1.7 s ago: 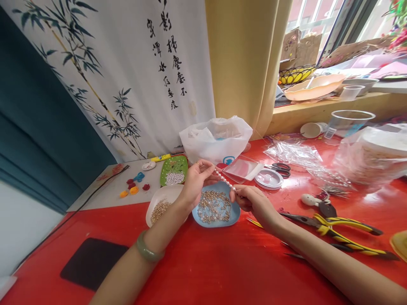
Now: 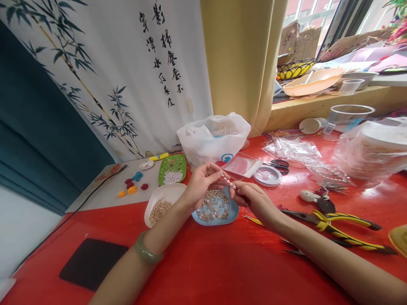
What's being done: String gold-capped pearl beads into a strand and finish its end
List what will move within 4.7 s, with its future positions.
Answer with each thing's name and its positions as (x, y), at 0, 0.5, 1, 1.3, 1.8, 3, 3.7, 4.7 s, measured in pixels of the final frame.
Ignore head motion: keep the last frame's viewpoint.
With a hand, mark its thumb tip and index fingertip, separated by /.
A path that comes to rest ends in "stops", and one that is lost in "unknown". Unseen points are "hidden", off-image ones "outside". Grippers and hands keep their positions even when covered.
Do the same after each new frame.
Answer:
pearl bead strand: (229, 181) (231, 182) (231, 182) (231, 181) (231, 181) (237, 202) stops
left hand: (225, 171)/(220, 173) (227, 174)/(224, 177) (228, 175)/(225, 178) (229, 177)/(226, 179) (231, 176)/(229, 179) (235, 183)/(235, 184) (226, 187)/(228, 182) (205, 187)/(209, 189)
right hand: (235, 191)/(235, 199) (236, 188)/(237, 198) (236, 188)/(233, 197) (233, 187)/(237, 198) (233, 186)/(242, 200) (228, 172)/(226, 176) (231, 164)/(231, 171) (232, 165)/(233, 171)

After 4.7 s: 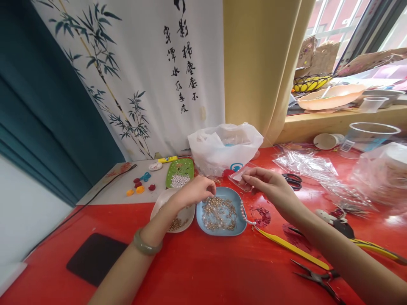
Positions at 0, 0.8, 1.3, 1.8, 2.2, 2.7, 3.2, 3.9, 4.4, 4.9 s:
pearl bead strand: (244, 216) (243, 216) (243, 216) (244, 215) (245, 216) (244, 217) (243, 218) (243, 223) stops
left hand: (212, 195)/(216, 197) (209, 203)/(212, 204) (215, 218)/(217, 214) (217, 210)/(215, 211) (213, 204)/(214, 206) (203, 197)/(209, 201) (215, 213)/(217, 212) (224, 178)/(225, 177) stops
right hand: (243, 175)/(244, 182) (244, 174)/(245, 181) (244, 174)/(245, 182) (245, 174)/(245, 182) (245, 174)/(245, 181) (244, 174)/(245, 182) (242, 176)/(244, 184) (229, 192)/(232, 203) stops

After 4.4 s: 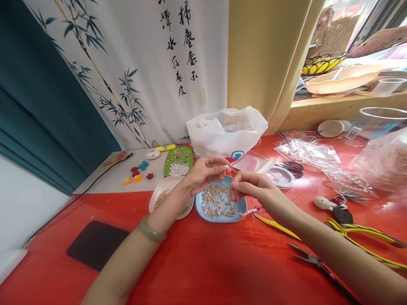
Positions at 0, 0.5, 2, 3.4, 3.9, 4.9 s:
left hand: (228, 169)/(228, 164) (227, 168)/(228, 166) (231, 172)/(230, 174) (215, 189)/(220, 190) (211, 193)/(221, 201) (211, 191)/(216, 192)
right hand: (233, 183)/(237, 194) (233, 183)/(237, 193) (233, 177)/(232, 184) (235, 178)/(241, 188) (239, 174)/(241, 183) (238, 176)/(241, 183)

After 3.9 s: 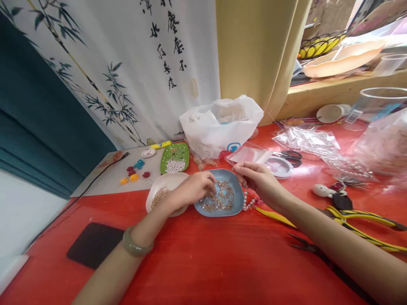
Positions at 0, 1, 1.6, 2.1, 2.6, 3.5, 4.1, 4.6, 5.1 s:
pearl bead strand: (246, 208) (245, 207) (244, 208) (244, 209) (243, 210) (239, 219) (239, 220) (240, 216) (241, 215)
left hand: (208, 188)/(219, 195) (208, 186)/(213, 187) (214, 188)/(216, 189) (213, 187)/(215, 188) (212, 184)/(214, 184) (217, 175)/(216, 174) (218, 176)/(218, 174) (216, 178)/(217, 175) (206, 189)/(210, 190)
right hand: (234, 167)/(237, 176) (234, 169)/(237, 176) (231, 170)/(237, 179) (230, 171)/(236, 181) (230, 172)/(235, 181) (226, 188)/(229, 193) (226, 188)/(228, 191) (223, 179)/(225, 186) (225, 177)/(227, 186)

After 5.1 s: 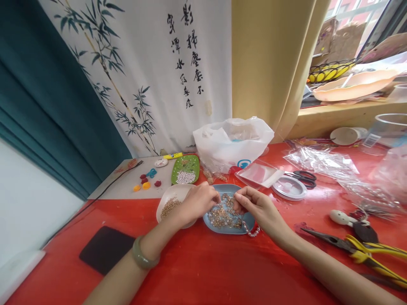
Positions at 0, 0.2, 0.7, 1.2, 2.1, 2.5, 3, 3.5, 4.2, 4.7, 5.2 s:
left hand: (215, 203)/(219, 205) (216, 204)/(218, 206) (228, 192)/(228, 190) (226, 190)/(225, 187) (230, 194)/(226, 189) (232, 193)/(231, 193) (229, 191)/(231, 190) (228, 217)/(232, 221) (227, 217)/(229, 221) (230, 193)/(228, 189) (229, 190)/(228, 189)
right hand: (236, 193)/(237, 203) (235, 194)/(237, 204) (232, 198)/(237, 209) (231, 200)/(239, 211) (231, 200)/(238, 212) (232, 198)/(237, 209) (234, 198)/(236, 206) (244, 191)/(246, 200) (243, 192)/(246, 201) (238, 199)/(242, 207) (235, 202)/(240, 210)

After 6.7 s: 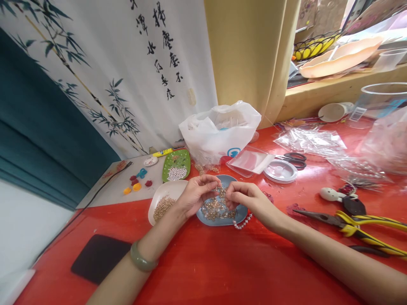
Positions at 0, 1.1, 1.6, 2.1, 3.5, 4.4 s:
left hand: (220, 183)/(218, 182) (212, 201)/(218, 202) (218, 208)/(220, 209) (215, 183)/(215, 179) (220, 185)/(219, 185) (217, 181)/(216, 182)
right hand: (226, 195)/(232, 202) (227, 187)/(228, 193) (227, 187)/(227, 193) (218, 194)/(224, 205) (220, 191)/(227, 202) (225, 189)/(229, 199)

